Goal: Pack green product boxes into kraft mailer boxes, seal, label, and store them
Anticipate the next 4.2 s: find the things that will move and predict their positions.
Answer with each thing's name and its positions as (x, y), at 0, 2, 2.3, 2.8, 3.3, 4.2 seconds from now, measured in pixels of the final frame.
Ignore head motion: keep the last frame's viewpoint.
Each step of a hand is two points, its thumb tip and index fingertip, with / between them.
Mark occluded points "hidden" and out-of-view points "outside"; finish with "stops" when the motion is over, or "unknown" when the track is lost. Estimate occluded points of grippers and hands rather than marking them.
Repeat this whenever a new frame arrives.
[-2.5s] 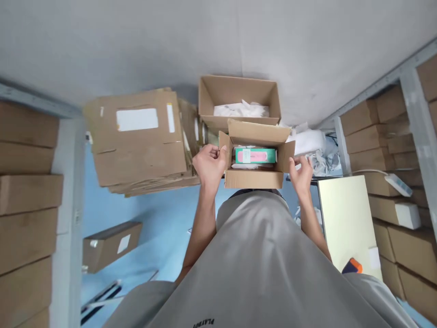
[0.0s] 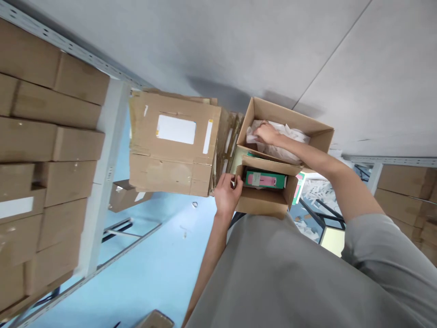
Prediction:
kraft mailer box: (265, 187) (265, 188) (267, 189) (266, 190) (265, 192) (330, 257)
crumpled white packing paper: (257, 135) (266, 185) (266, 185) (266, 185) (266, 185) (337, 261)
white packing paper strip: hidden (264, 126) (279, 142) (263, 194) (263, 193) (331, 264)
left hand: (237, 177)/(236, 184) (240, 177)/(240, 180) (242, 177)/(242, 180) (243, 175)/(241, 179) (238, 177)/(237, 180) (320, 230)/(318, 232)
right hand: (254, 135)/(258, 139) (259, 134)/(259, 137) (279, 142)/(281, 147) (271, 187)/(272, 182) (291, 197)/(296, 194) (348, 282)/(342, 283)

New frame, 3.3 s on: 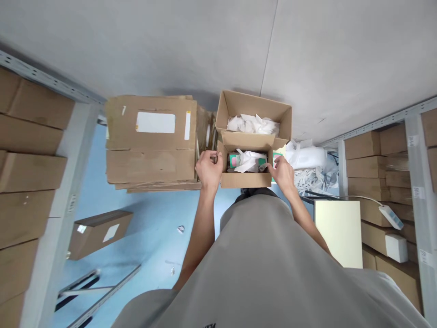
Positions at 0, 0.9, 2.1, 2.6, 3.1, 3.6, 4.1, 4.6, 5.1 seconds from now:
kraft mailer box: (247, 164) (300, 199) (333, 244) (327, 238) (332, 237) (331, 239) (330, 238) (328, 241) (327, 239)
crumpled white packing paper: (251, 159) (322, 207) (368, 269) (374, 272) (374, 272) (374, 272) hidden hidden hidden
white packing paper strip: (245, 166) (317, 209) (372, 270) (380, 276) (380, 276) hidden hidden hidden hidden
left hand: (218, 154)/(218, 156) (300, 185)/(300, 187) (358, 248)/(357, 244) (331, 230)/(344, 232) (343, 236)/(348, 225) (348, 238)/(360, 236) (347, 235)/(347, 235) (345, 237)/(345, 237) (343, 236)/(343, 237)
right hand: (270, 164)/(274, 162) (337, 226)/(334, 230) (360, 281)/(356, 276) (337, 282)/(341, 270) (352, 277)/(348, 271) (359, 275)/(365, 273) (357, 274)/(354, 270) (353, 276)/(351, 273) (353, 275)/(350, 271)

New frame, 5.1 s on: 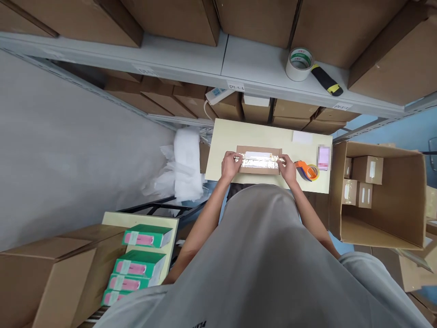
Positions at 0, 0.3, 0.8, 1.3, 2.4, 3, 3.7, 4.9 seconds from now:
orange and blue tape dispenser: (307, 171) (307, 171) (306, 170) (297, 156) (257, 168) (260, 172) (256, 157) (256, 158)
left hand: (240, 158)/(242, 157) (240, 158)/(242, 157) (256, 157)/(261, 158) (262, 163)/(267, 164) (247, 167)/(245, 164) (247, 161)/(246, 165) (230, 154)/(232, 157) (237, 158)/(232, 157)
right hand: (278, 160)/(277, 158) (285, 161)/(282, 160) (301, 167)/(304, 168) (289, 164)/(289, 160) (254, 185)/(258, 177) (260, 184)/(263, 178) (250, 163)/(266, 164) (251, 164)/(263, 165)

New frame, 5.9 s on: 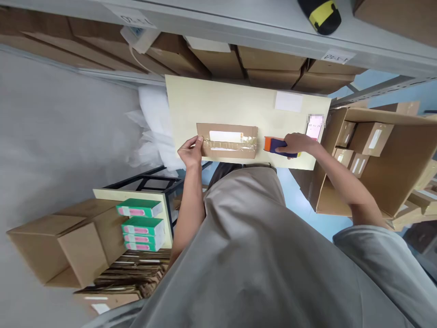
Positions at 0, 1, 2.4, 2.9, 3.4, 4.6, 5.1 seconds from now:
kraft mailer box: (227, 141) (227, 142) (222, 140) (225, 137) (219, 120) stops
orange and blue tape dispenser: (281, 146) (280, 137) (264, 146) (264, 146) (277, 137) (258, 171) (260, 182)
left hand: (201, 137)/(199, 137) (202, 137)/(202, 136) (199, 140)/(205, 131) (205, 151)/(207, 143) (228, 153)/(226, 149) (259, 172)/(257, 167) (249, 176)/(247, 169)
right hand: (275, 153)/(285, 155) (276, 148)/(279, 138) (249, 144)/(258, 141) (250, 157)/(251, 154) (275, 144)/(279, 136) (259, 172)/(257, 165) (267, 179)/(267, 172)

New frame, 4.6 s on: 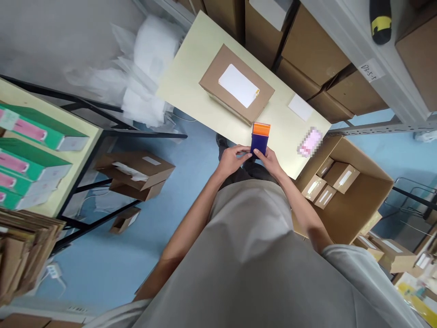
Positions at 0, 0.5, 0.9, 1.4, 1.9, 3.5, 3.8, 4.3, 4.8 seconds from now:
kraft mailer box: (237, 86) (237, 86) (237, 86) (237, 86) (237, 86) (233, 80) (239, 81) (248, 95) (246, 99)
orange and blue tape dispenser: (259, 140) (259, 149) (259, 153) (255, 154) (272, 154) (270, 143) (264, 144) (267, 151) (290, 129)
left hand: (252, 152)/(251, 149) (245, 144)/(245, 138) (245, 150)/(244, 151) (243, 151)/(242, 153) (233, 131)/(231, 135) (245, 109)/(241, 105) (253, 109)/(243, 101) (248, 118)/(242, 112) (245, 119)/(241, 116)
right hand: (254, 149)/(250, 147) (258, 162)/(257, 158) (260, 166)/(260, 162) (258, 167)/(261, 165) (271, 162)/(277, 161) (266, 151)/(269, 150) (262, 154)/(264, 152) (264, 162)/(261, 159) (286, 139)/(284, 134)

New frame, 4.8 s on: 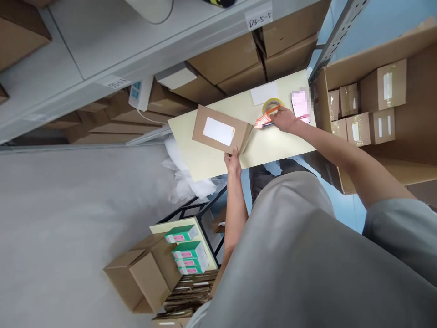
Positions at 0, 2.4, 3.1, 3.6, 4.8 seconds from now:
kraft mailer box: (222, 131) (209, 142) (206, 149) (206, 149) (211, 144)
orange and blue tape dispenser: (269, 114) (243, 109) (245, 137) (243, 140) (250, 113)
left hand: (235, 143)/(232, 144) (210, 120)/(187, 124) (230, 143)/(208, 128) (230, 139)/(213, 126) (234, 145)/(234, 134)
right hand: (278, 121)/(273, 118) (251, 119)/(246, 115) (252, 138)/(248, 140) (251, 142)/(248, 143) (254, 123)/(251, 115)

